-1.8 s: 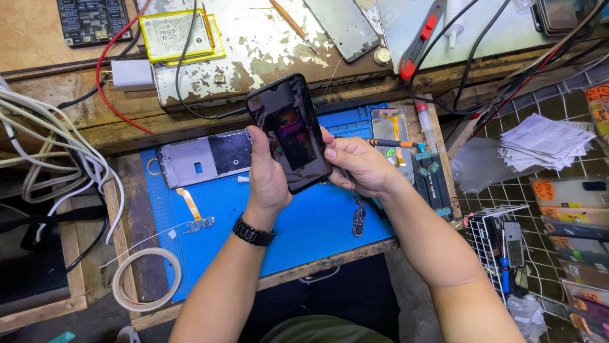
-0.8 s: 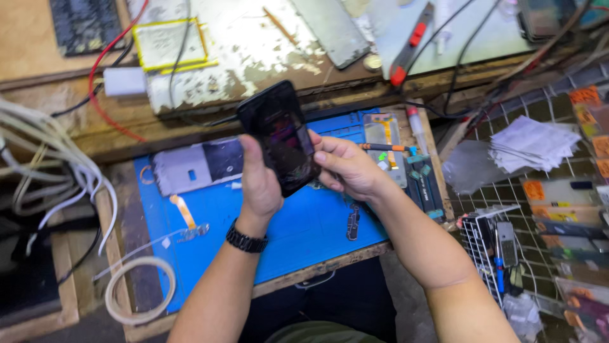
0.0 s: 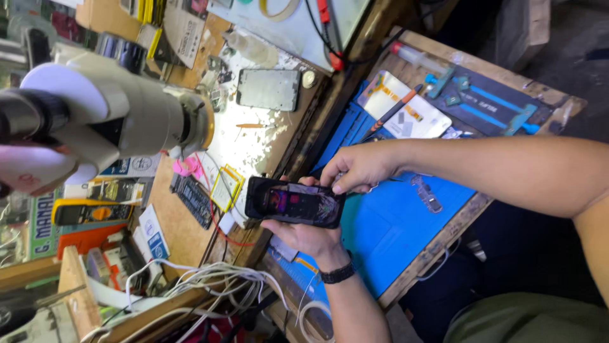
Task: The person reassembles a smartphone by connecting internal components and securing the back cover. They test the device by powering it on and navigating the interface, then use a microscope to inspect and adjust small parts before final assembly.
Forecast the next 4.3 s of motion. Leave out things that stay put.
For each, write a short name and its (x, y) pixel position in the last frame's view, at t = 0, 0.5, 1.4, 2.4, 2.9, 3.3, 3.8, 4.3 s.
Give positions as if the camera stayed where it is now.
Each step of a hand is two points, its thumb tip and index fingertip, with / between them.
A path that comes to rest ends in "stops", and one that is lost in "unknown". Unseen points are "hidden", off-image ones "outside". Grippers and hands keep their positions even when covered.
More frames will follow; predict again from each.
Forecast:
black smartphone: (295, 202) (285, 198) (271, 192) (264, 204) stops
small silver screwdriver: hidden hidden hidden (358, 141) outside hidden hidden hidden
left hand: (260, 224)/(281, 178) (247, 214)/(279, 171) (292, 193)/(251, 189) (276, 199)/(241, 183) (274, 201)/(240, 180) (270, 202)/(238, 182) stops
right hand: (336, 194)/(325, 198) (329, 199)/(317, 200) (321, 195)/(307, 191) (347, 127)/(341, 123) outside (244, 3)/outside (243, 2)/outside (246, 7)/outside

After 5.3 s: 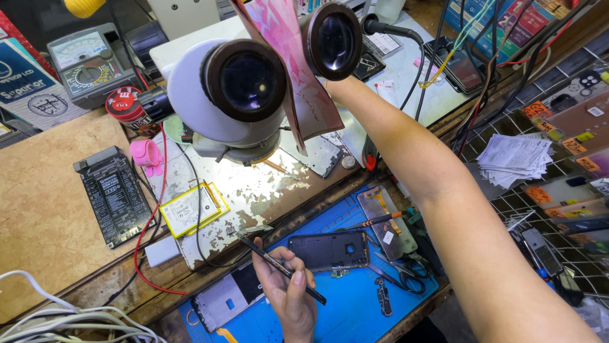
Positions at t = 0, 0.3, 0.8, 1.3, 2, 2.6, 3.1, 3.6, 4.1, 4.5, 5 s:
black smartphone: (283, 270) (283, 270) (283, 270) (287, 268) (291, 278) (316, 286) (330, 283) stops
left hand: (299, 270)/(257, 238) (299, 270)/(258, 238) (298, 270)/(259, 238) (302, 270)/(265, 237) (309, 283)/(270, 245) (337, 307)/(316, 243) (351, 317)/(333, 249) (354, 318)/(331, 246) stops
right hand: (288, 65)/(285, 53) (289, 65)/(286, 52) (292, 64)/(289, 50) (327, 51)/(327, 45) (346, 242)/(336, 233) (344, 251)/(340, 238) stops

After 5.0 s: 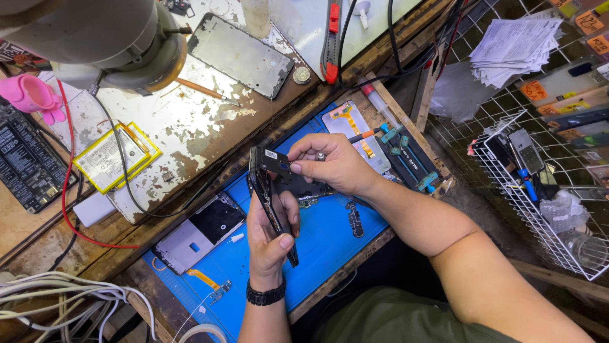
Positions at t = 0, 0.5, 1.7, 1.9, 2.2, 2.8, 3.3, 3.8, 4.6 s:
black smartphone: (273, 206) (267, 200) (275, 203) (274, 203) (278, 200) (267, 223) (290, 255) (286, 277) (296, 250)
small silver screwdriver: (314, 156) (318, 143) hidden hidden outside (336, 164) (336, 155) (339, 156) (325, 175)
small black circuit board: hidden hidden hidden hidden hidden (309, 152) (308, 142) (313, 140) (295, 165)
left hand: (292, 235)/(279, 164) (285, 232)/(267, 160) (275, 233)/(270, 160) (275, 234)/(270, 161) (281, 230)/(272, 162) (300, 240)/(238, 211) (313, 278)/(267, 245) (308, 309)/(268, 258) (309, 260)/(279, 229)
right hand: (295, 166)/(290, 160) (309, 145)/(305, 137) outside outside outside (325, 147)/(300, 144) (323, 136)/(301, 134) (327, 133)/(307, 131) (308, 150)/(285, 159)

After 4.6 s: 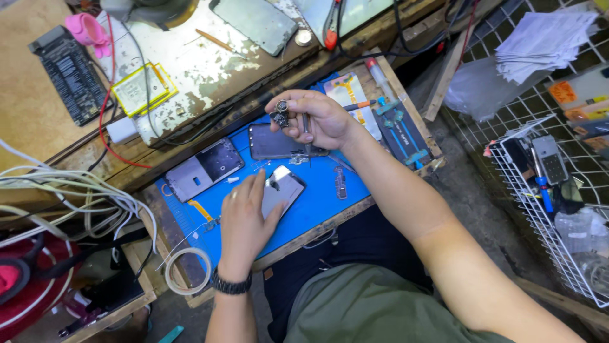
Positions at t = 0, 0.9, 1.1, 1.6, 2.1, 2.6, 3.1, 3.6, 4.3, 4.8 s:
small silver screwdriver: (306, 129) (272, 112) (274, 110) (272, 110) (275, 110) (278, 107) (279, 105) stops
small black circuit board: (281, 114) (248, 121) (247, 120) (248, 115) (245, 116) stops
left hand: (283, 204)/(261, 170) (239, 120)/(239, 114) (237, 120)/(236, 120) (244, 121)/(239, 122) (230, 120)/(228, 124) (228, 120)/(227, 125) (225, 121)/(225, 126) (231, 120)/(230, 125) stops
right hand: (293, 102)/(274, 108) (255, 122)/(250, 116) (256, 126)/(254, 115) (254, 126)/(249, 111) (256, 120)/(247, 107) (258, 111)/(248, 110) (258, 116)/(249, 105) (257, 109)/(253, 109) (256, 111)/(253, 112) (256, 113)/(251, 101)

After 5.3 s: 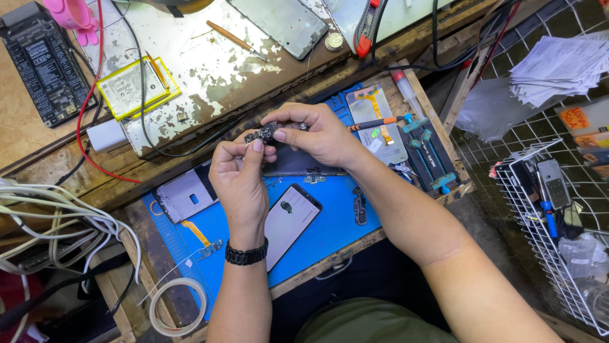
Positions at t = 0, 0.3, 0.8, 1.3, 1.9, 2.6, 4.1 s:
small black circuit board: (263, 134) (262, 134) (261, 134) (266, 131) (266, 134) (267, 135) (288, 110)
left hand: (256, 142)/(252, 148) (253, 143)/(249, 147) (250, 141)/(247, 147) (259, 140)/(258, 144) (254, 140)/(251, 146) (252, 143)/(248, 149) (286, 156)/(284, 157)
right hand: (277, 135)/(265, 123) (277, 133)/(265, 124) (277, 133)/(262, 123) (275, 136)/(263, 122) (278, 130)/(264, 125) (282, 131)/(267, 129) (308, 110)/(294, 103)

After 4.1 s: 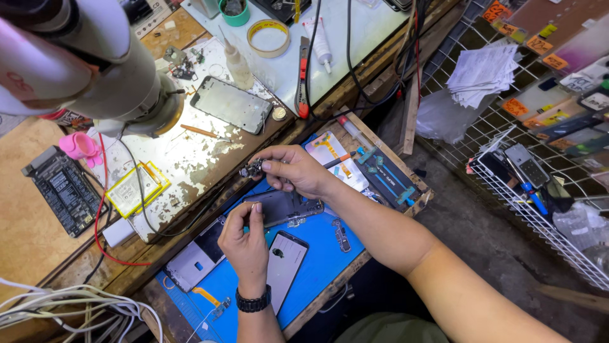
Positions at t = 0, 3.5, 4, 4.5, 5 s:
small metal ring: hidden hidden (229, 201) (239, 205) (245, 200)
left hand: (257, 206)/(256, 206) (225, 199)/(229, 195) (233, 202)/(231, 196) (242, 208)/(240, 206) (235, 198)/(233, 193)

